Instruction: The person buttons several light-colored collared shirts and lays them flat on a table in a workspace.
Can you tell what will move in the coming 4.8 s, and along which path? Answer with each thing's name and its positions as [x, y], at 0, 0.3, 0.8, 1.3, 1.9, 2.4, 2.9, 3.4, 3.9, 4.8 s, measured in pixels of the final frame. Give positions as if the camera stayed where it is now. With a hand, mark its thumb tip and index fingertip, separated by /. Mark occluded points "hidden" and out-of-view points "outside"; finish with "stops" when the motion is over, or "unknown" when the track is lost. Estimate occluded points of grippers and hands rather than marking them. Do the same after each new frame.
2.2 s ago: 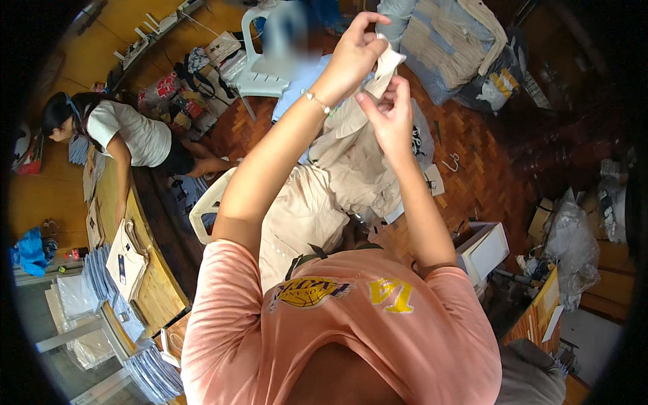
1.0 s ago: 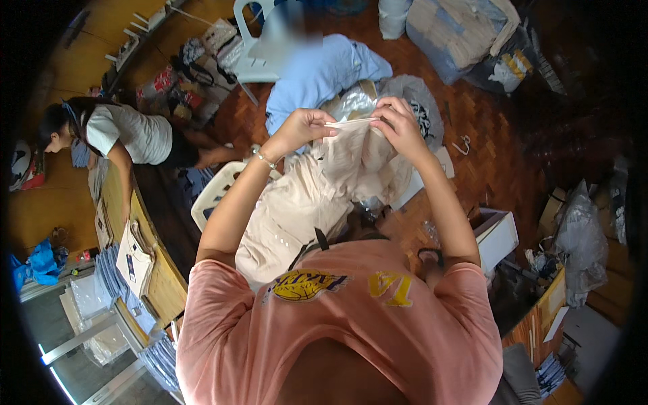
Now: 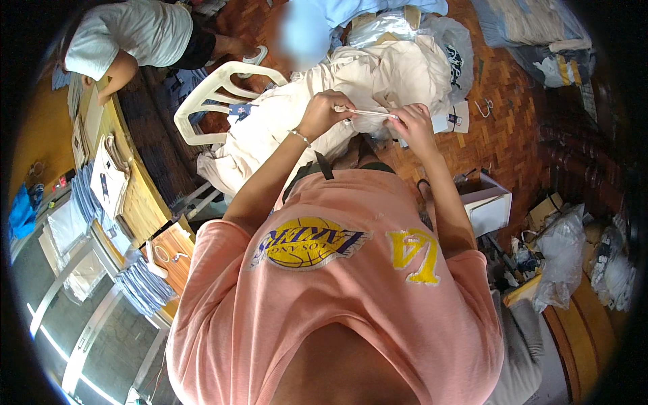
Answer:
cream collared shirt: [367, 122] [365, 124] [363, 123] [364, 123] [370, 101] [333, 78] [371, 91] [354, 90] [292, 137] [188, 133]
left hand: [354, 115]/[351, 109] [351, 120]/[348, 113] [350, 115]/[348, 109] [352, 114]/[351, 108] [370, 148]/[371, 141] [193, 12]/outside [341, 128]/[339, 133] [308, 107]/[315, 104] [200, 179]/[202, 171] [124, 204]/[125, 202]
right hand: [393, 119]/[395, 114] [389, 121]/[392, 117] [390, 121]/[393, 117] [392, 121]/[394, 117] [397, 93]/[390, 86] [417, 71]/[408, 67] [430, 99]/[421, 97] [394, 92]/[387, 90] [408, 89]/[401, 80] [272, 25]/[274, 14]

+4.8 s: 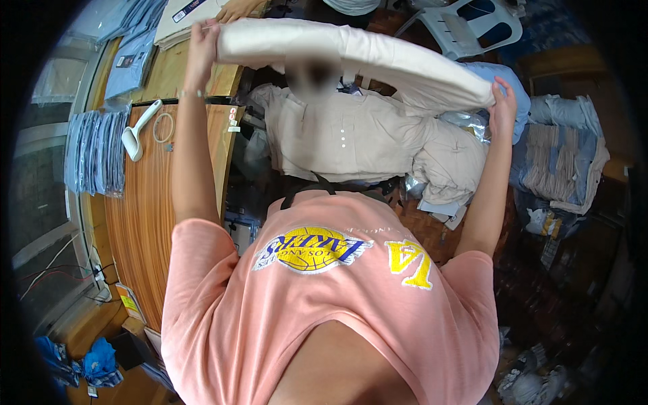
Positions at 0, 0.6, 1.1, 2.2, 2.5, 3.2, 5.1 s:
cream collared shirt: [354, 56] [358, 110] [357, 104] [341, 131] stops
cream collared shirt: [451, 160] [451, 160] [451, 160] [451, 160] [452, 160] [475, 169] [467, 161]
left hand: [222, 28]/[221, 28] [261, 91]/[267, 86] [250, 132]/[257, 131] [447, 167]/[450, 166] [465, 186]/[465, 186] [490, 154]/[488, 153] [469, 150]/[466, 146]
right hand: [494, 83]/[495, 79] [444, 91]/[446, 85] [458, 110]/[463, 103] [445, 190]/[440, 190] [447, 188]/[445, 189] [501, 166]/[496, 164] [466, 152]/[470, 150]

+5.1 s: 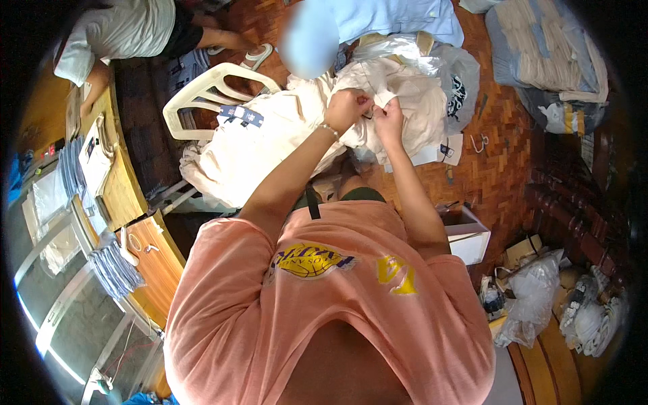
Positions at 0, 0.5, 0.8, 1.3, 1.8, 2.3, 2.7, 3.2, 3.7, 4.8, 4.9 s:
cream collared shirt: [395, 106] [387, 101] [385, 96] [395, 91] [403, 92] [393, 94] [390, 93] [385, 123] [378, 106] [298, 91] [300, 94]
left hand: [370, 104]/[366, 100] [340, 95]/[343, 98] [222, 146]/[226, 146] [163, 233]/[162, 234] [168, 230]/[166, 231] [169, 233]/[166, 233] [173, 228]/[156, 230] [373, 120]/[406, 60] [378, 73]/[376, 69] [49, 129]/[80, 73] [91, 108]/[123, 70]
right hand: [374, 105]/[379, 99] [373, 101]/[380, 93] [403, 108]/[410, 103] [398, 96]/[405, 86] [403, 96]/[407, 91] [396, 107]/[400, 100] [401, 104]/[403, 95] [390, 101]/[381, 61] [357, 99]/[364, 86] unknown

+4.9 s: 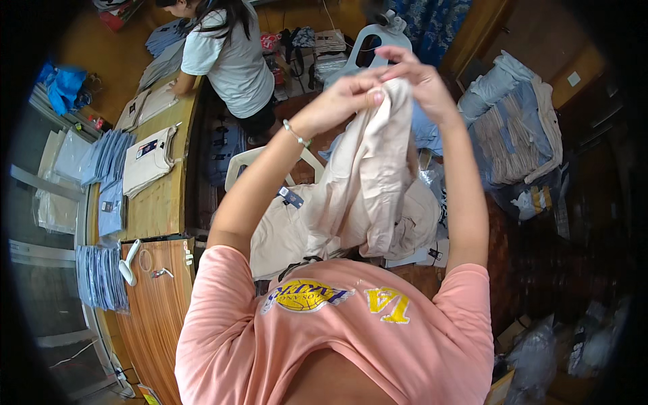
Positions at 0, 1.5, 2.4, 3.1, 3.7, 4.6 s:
cream collared shirt: [370, 172] [302, 218] [301, 236] [300, 239] [299, 241] [256, 204]
left hand: [382, 96]/[388, 97] [287, 209]/[286, 201] [288, 230]/[286, 228] [287, 236]/[285, 231] [286, 242]/[281, 238] [186, 139]/[184, 137]
right hand: [392, 85]/[387, 79] [310, 201]/[311, 196] [314, 223]/[315, 218] [312, 226]/[313, 222] [312, 229]/[313, 225] [303, 206]/[298, 202]

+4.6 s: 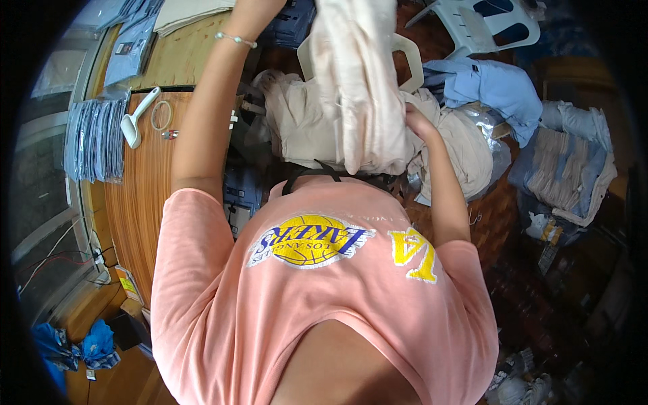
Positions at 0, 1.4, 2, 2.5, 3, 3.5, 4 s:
cream collared shirt: [359, 86] [371, 140] [133, 267] [159, 247] [163, 258] [146, 253] [141, 250]
left hand: outside [318, 148]/[325, 138] [102, 341]/[99, 332] [182, 336]/[180, 334] [171, 306]/[176, 305] [150, 308]/[150, 305] [140, 287]/[139, 281]
right hand: [393, 110]/[387, 102] [416, 115]/[406, 117] [41, 143]/[40, 135] [149, 170]/[153, 166] [160, 176]/[164, 172] [144, 152]/[151, 145] [132, 150]/[135, 146]

